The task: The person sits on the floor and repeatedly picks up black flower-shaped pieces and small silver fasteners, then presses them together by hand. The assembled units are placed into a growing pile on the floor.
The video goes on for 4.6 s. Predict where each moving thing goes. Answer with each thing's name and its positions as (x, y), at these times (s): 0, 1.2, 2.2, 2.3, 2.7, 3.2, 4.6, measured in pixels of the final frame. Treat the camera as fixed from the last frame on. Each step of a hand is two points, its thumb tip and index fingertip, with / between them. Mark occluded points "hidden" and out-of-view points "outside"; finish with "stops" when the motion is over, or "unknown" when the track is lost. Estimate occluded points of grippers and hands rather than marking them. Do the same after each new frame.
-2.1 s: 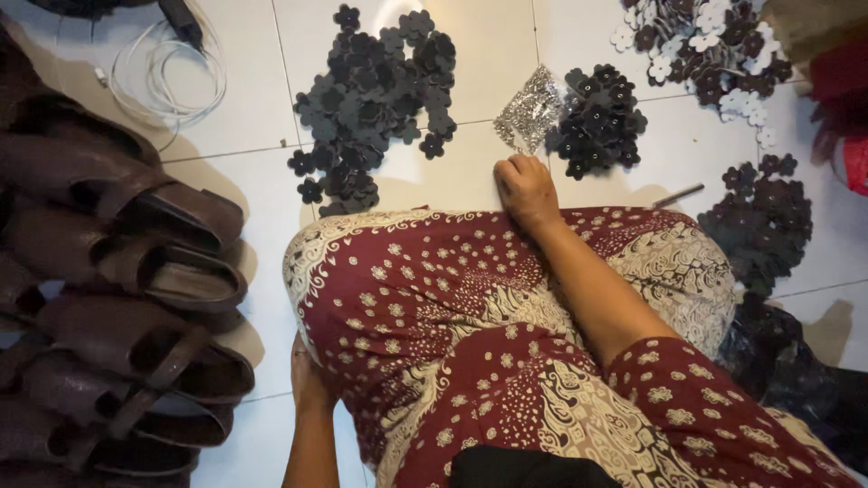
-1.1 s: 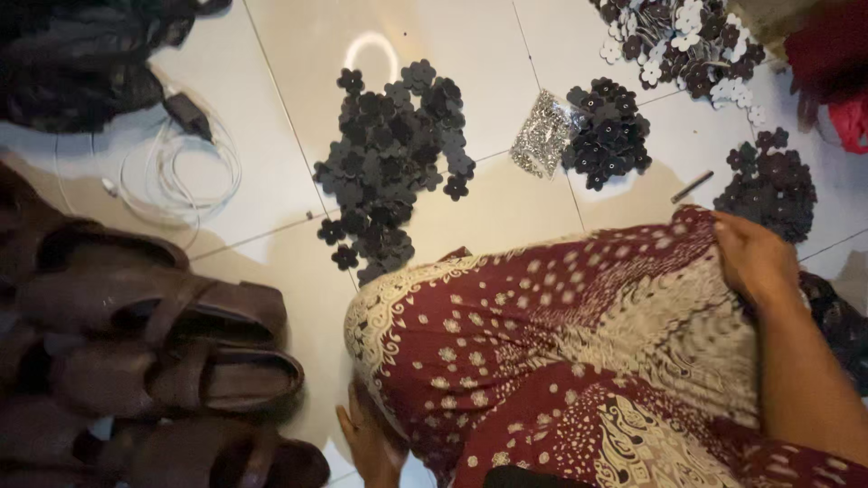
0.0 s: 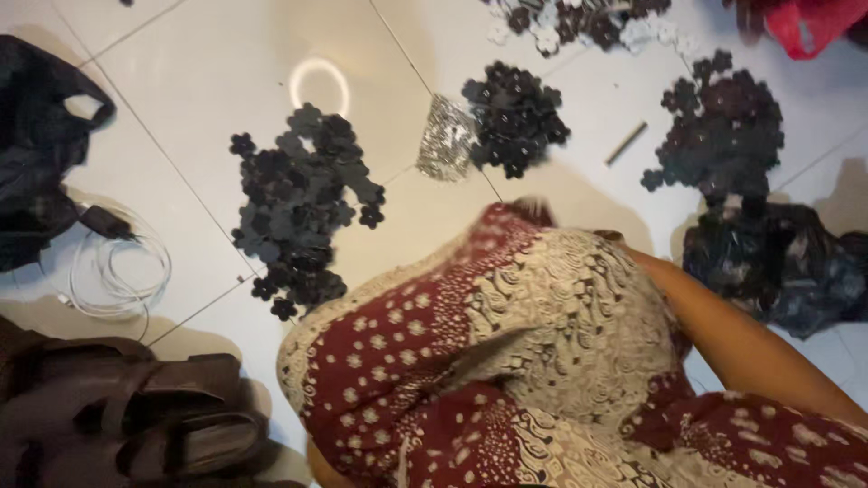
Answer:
clear bag of silver fasteners: (446, 137) (446, 137) (406, 124) (402, 125) (406, 113) stops
black flower piece: hidden hidden hidden hidden (365, 177) (367, 177) (383, 156)
left hand: (323, 413)/(307, 398) (437, 272)/(427, 288) (398, 183)/(395, 170) (397, 183)/(397, 171) (380, 184)/(368, 170) (383, 184)/(365, 161) (384, 166)/(364, 144)
right hand: (566, 258)/(560, 250) (581, 179)/(584, 175) (423, 127)/(409, 85) (421, 130)/(409, 101) (409, 172)/(408, 163) (406, 165)/(407, 161) (406, 173)/(402, 168)

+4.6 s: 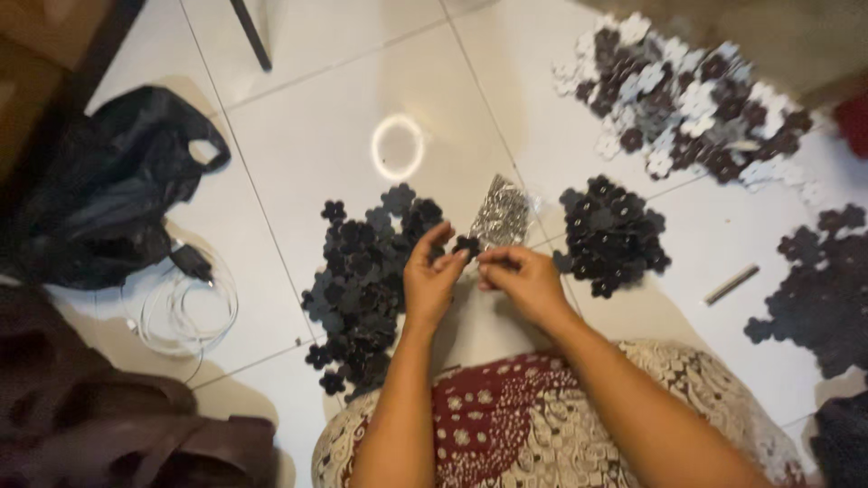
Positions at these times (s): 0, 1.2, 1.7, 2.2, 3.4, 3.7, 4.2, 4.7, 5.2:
black flower piece: (467, 247) (466, 261) (471, 262) (469, 270) (553, 263) stops
black flower piece: hidden hidden hidden hidden (445, 275) (443, 272) (454, 259) (460, 260) (467, 263)
left hand: (463, 254)/(447, 227) (464, 260)/(457, 235) (462, 264)/(449, 236) (470, 281)/(466, 248) (452, 289)/(448, 267) (446, 281)/(442, 263) (447, 257)/(444, 248) (455, 262)/(447, 236) (459, 266)/(455, 240)
right hand: (486, 267)/(481, 259) (479, 267)/(478, 259) (481, 267)/(482, 254) (476, 277)/(474, 261) (472, 281)/(473, 274) (473, 280)/(474, 274) (472, 265)/(473, 260) stops

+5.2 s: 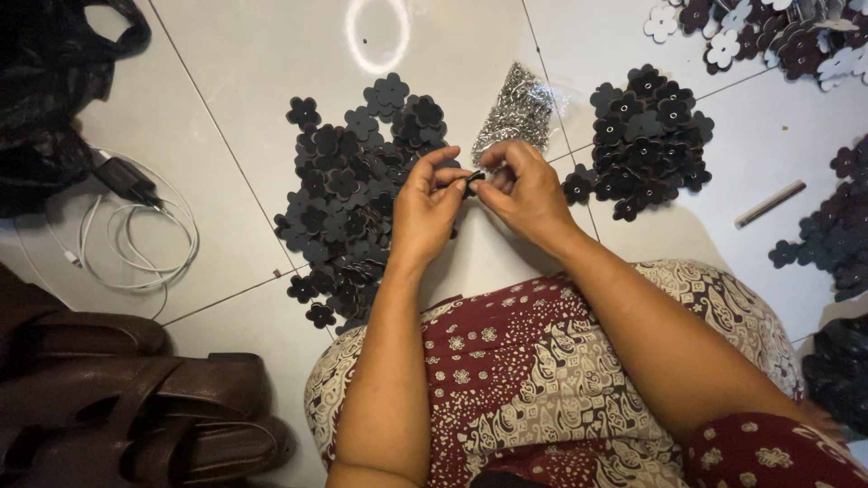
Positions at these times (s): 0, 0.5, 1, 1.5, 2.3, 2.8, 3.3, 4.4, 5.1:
black flower piece: (472, 180) (467, 187) (540, 202) (549, 201) (567, 200) stops
black flower piece: hidden hidden (442, 218) (451, 220) (453, 178) (459, 180) (462, 180) (469, 184) (550, 197)
left hand: (461, 183)/(456, 150) (460, 198)/(457, 157) (451, 231)/(441, 200) (456, 227)/(452, 209) (446, 186)/(440, 165) (454, 186)/(450, 160) (455, 188)/(449, 159) (463, 193)/(460, 156) (459, 186)/(465, 163)
right hand: (478, 184)/(486, 164) (479, 190)/(475, 168) (548, 204)/(544, 177) (491, 176)/(495, 168) (475, 189)/(471, 182) (480, 185)/(469, 177) (481, 189)/(481, 161) (477, 195)/(478, 148) (553, 197)/(547, 164)

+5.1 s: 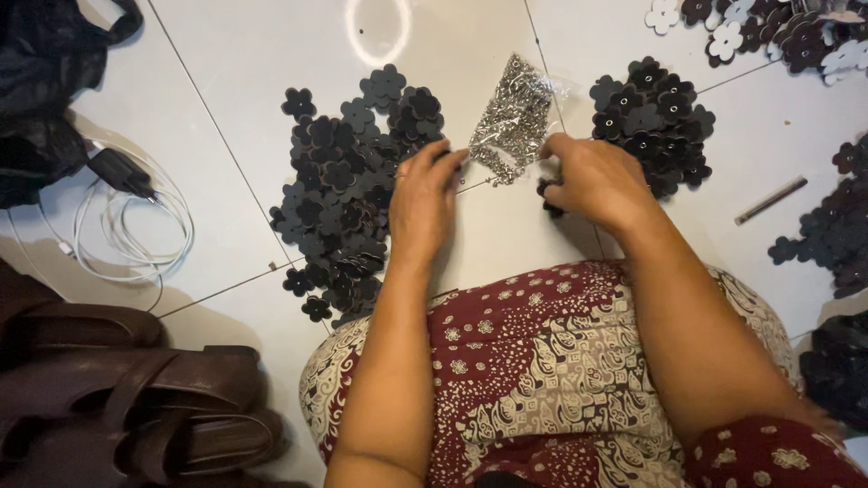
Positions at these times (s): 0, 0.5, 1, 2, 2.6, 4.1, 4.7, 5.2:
black flower piece: (446, 161) (436, 183) (440, 188) (462, 168) (462, 170) (525, 169) (576, 144) (576, 144)
left hand: (456, 180)/(463, 156) (447, 201)/(434, 168) (430, 181)/(432, 170) (452, 176)/(454, 156) (454, 177)/(455, 155) (443, 180)/(431, 148) (443, 191)/(438, 174) (433, 177)/(430, 161)
right hand: (551, 192)/(545, 158) (467, 187)/(465, 175) (482, 173)/(477, 168) (474, 176)/(475, 168) (469, 176)/(468, 169) (536, 177)/(532, 159) (493, 182)/(498, 174) (493, 184)/(493, 177)

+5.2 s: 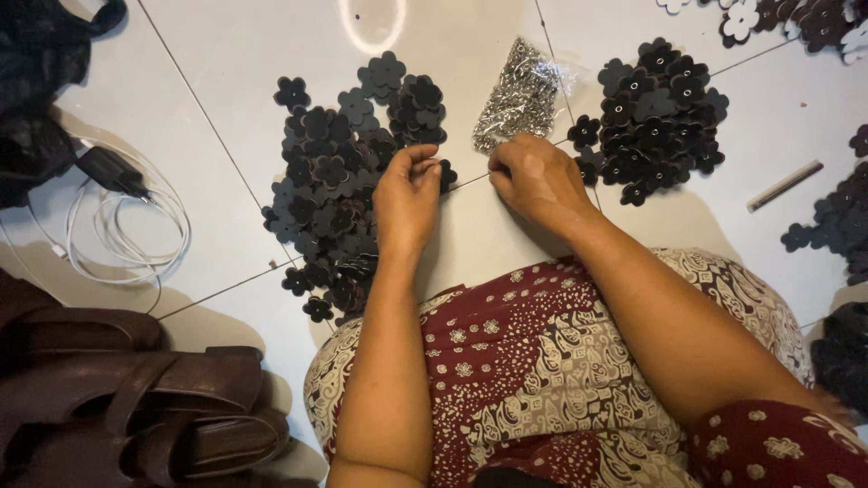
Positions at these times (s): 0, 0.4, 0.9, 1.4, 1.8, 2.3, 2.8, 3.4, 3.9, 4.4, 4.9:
black flower piece: (445, 175) (448, 167) (459, 170) (462, 173) (459, 173) (458, 173) (462, 176) (464, 175) (471, 177) (486, 180) (519, 161)
left hand: (435, 169)/(432, 153) (437, 170)/(434, 145) (452, 176)/(448, 145) (451, 178)/(448, 148) (448, 179)/(443, 148) (448, 176)/(444, 143) (454, 182)/(452, 145) (452, 180)/(450, 141) (462, 187)/(457, 136) (458, 179)/(456, 141) (433, 189)/(421, 165)
right hand: (497, 175)/(497, 168) (479, 174)/(479, 166) (468, 174)/(470, 165) (478, 173)/(472, 161) (470, 175)/(469, 165) (470, 179)/(467, 170) (471, 185)/(473, 172) (474, 182)/(470, 164) (476, 183)/(471, 158) (496, 184)/(486, 153) (522, 159)/(523, 151)

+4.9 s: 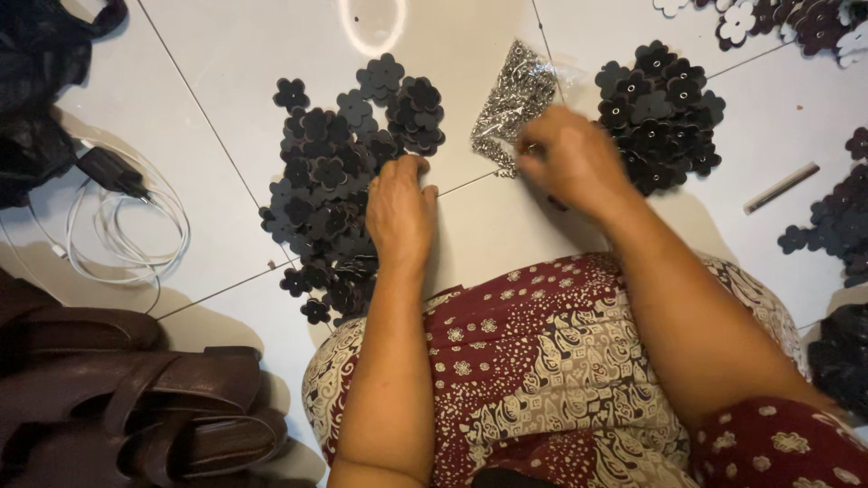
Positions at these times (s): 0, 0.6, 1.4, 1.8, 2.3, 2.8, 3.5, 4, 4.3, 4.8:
black flower piece: (517, 163) (559, 140) stops
black flower piece: hidden (398, 157) (397, 168) (399, 157) (433, 157) (464, 166) (462, 165) (461, 167) (462, 168) (472, 165)
left hand: (432, 190)/(420, 166) (407, 175)/(382, 138) (415, 152)/(410, 151) (403, 162)/(393, 143) (443, 164)/(438, 152) (463, 173)/(468, 173) (457, 172)/(461, 169) (451, 167)/(455, 164) (453, 168)/(459, 164) (460, 172)/(463, 166)
right hand: (521, 161)/(522, 152) (502, 174)/(504, 164) (495, 178)/(496, 172) (499, 181)/(500, 173) (495, 173)/(493, 165) (478, 171)/(470, 156) (476, 169)/(472, 157) (474, 171)/(469, 165) (474, 174)/(469, 167) (476, 175)/(478, 151)

